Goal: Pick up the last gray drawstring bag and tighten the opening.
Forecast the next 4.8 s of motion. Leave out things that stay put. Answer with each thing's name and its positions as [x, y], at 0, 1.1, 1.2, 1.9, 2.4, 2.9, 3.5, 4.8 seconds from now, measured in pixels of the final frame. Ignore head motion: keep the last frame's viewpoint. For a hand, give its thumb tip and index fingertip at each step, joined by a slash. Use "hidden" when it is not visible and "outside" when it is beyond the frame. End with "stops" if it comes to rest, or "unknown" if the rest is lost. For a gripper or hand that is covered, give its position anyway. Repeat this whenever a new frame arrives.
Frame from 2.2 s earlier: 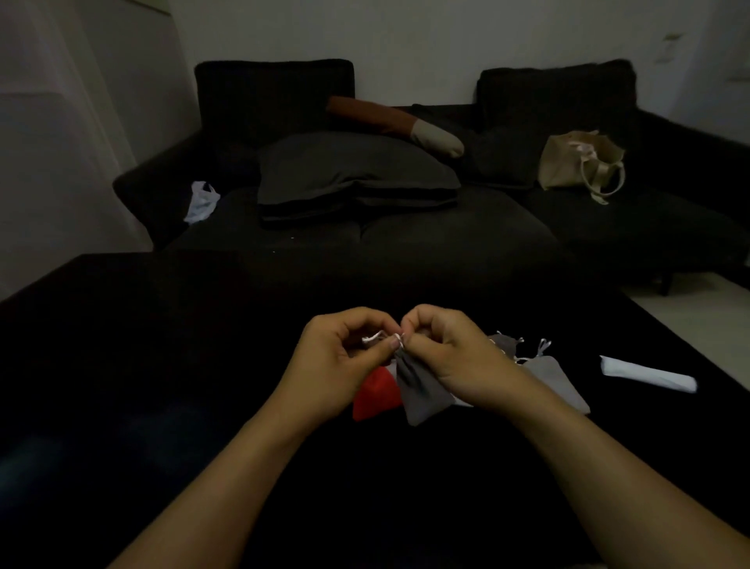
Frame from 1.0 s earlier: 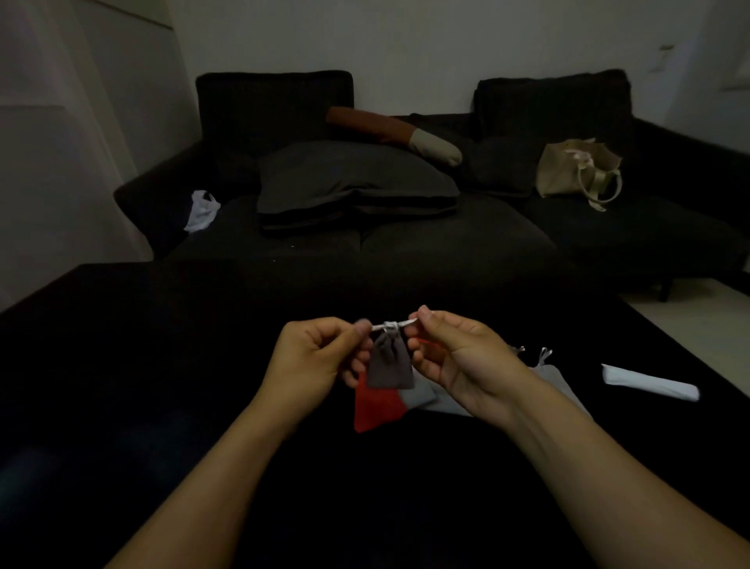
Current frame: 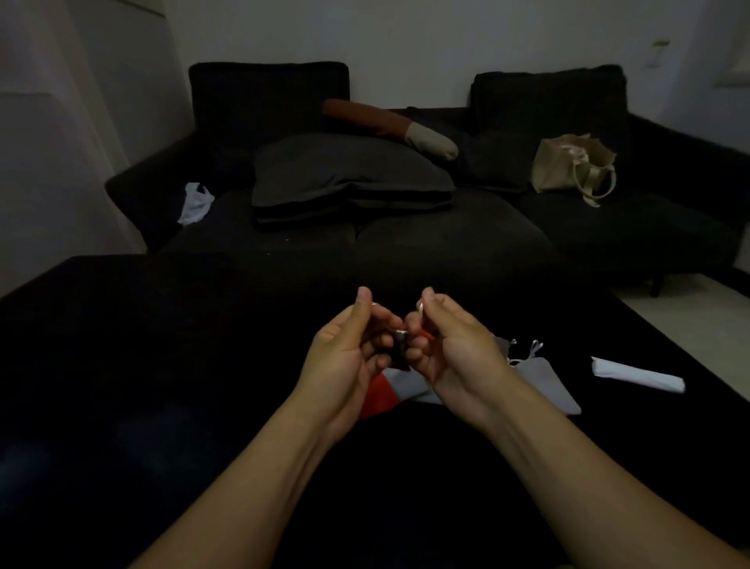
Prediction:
small dark gray drawstring bag: [398, 351] [378, 377] [373, 378] [377, 394] [375, 400] [372, 403] [357, 388] [381, 418]
left hand: [368, 288]/[391, 317] [377, 352]/[384, 367] [376, 346]/[386, 363] [385, 332]/[398, 345] [385, 352]/[400, 354] [389, 360]/[399, 366] [375, 337]/[388, 336] [399, 366]/[401, 337]
right hand: [420, 291]/[415, 310] [390, 351]/[386, 346] [383, 362]/[382, 365] [396, 362]/[389, 363] [393, 354]/[381, 341] [391, 355]/[388, 357] [389, 332]/[390, 343] [405, 343]/[397, 341]

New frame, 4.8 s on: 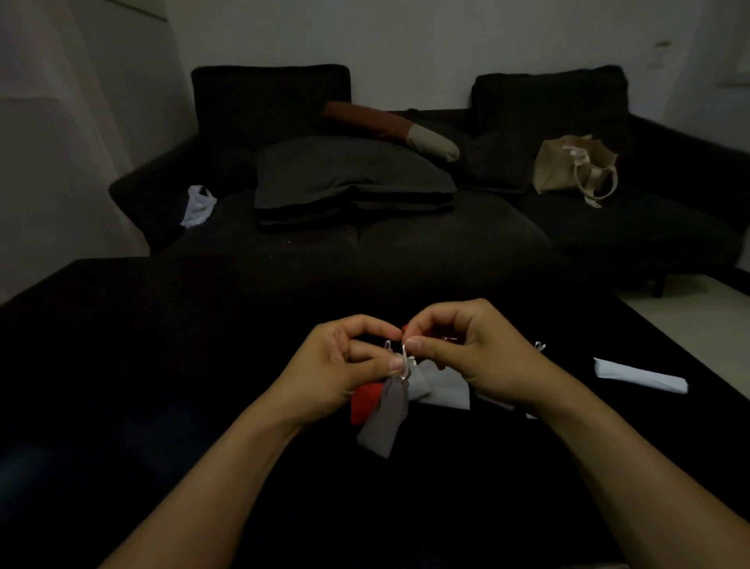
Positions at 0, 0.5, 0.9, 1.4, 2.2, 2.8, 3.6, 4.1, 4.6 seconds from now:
small dark gray drawstring bag: [386, 419] [404, 406] [399, 375] [398, 389] [406, 387] [393, 386] [403, 403] [405, 423] [411, 414]
left hand: [403, 367]/[405, 338] [399, 352]/[402, 326] [386, 329]/[398, 320] [395, 336]/[401, 323] [393, 335]/[392, 321] [399, 334]/[392, 320] [397, 349]/[409, 333] [407, 374]/[415, 366] [411, 366]/[405, 367]
right hand: [409, 345]/[401, 343] [402, 347]/[395, 349] [405, 335]/[393, 334] [398, 349]/[394, 348] [404, 334]/[387, 350] [395, 335]/[387, 353] [398, 324]/[391, 355] [401, 366]/[396, 370] [396, 352]/[394, 360]

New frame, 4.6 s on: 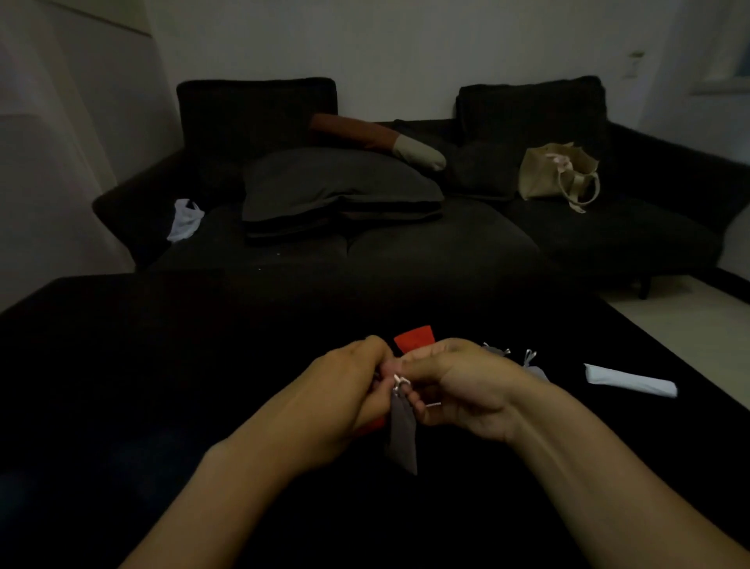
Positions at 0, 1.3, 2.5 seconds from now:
small dark gray drawstring bag: [403, 432] [409, 358] [416, 396]
left hand: [402, 382]/[395, 383] [371, 321]/[391, 330] [390, 399]/[384, 375]
right hand: [386, 368]/[384, 376] [415, 316]/[407, 339] [413, 393]/[440, 398]

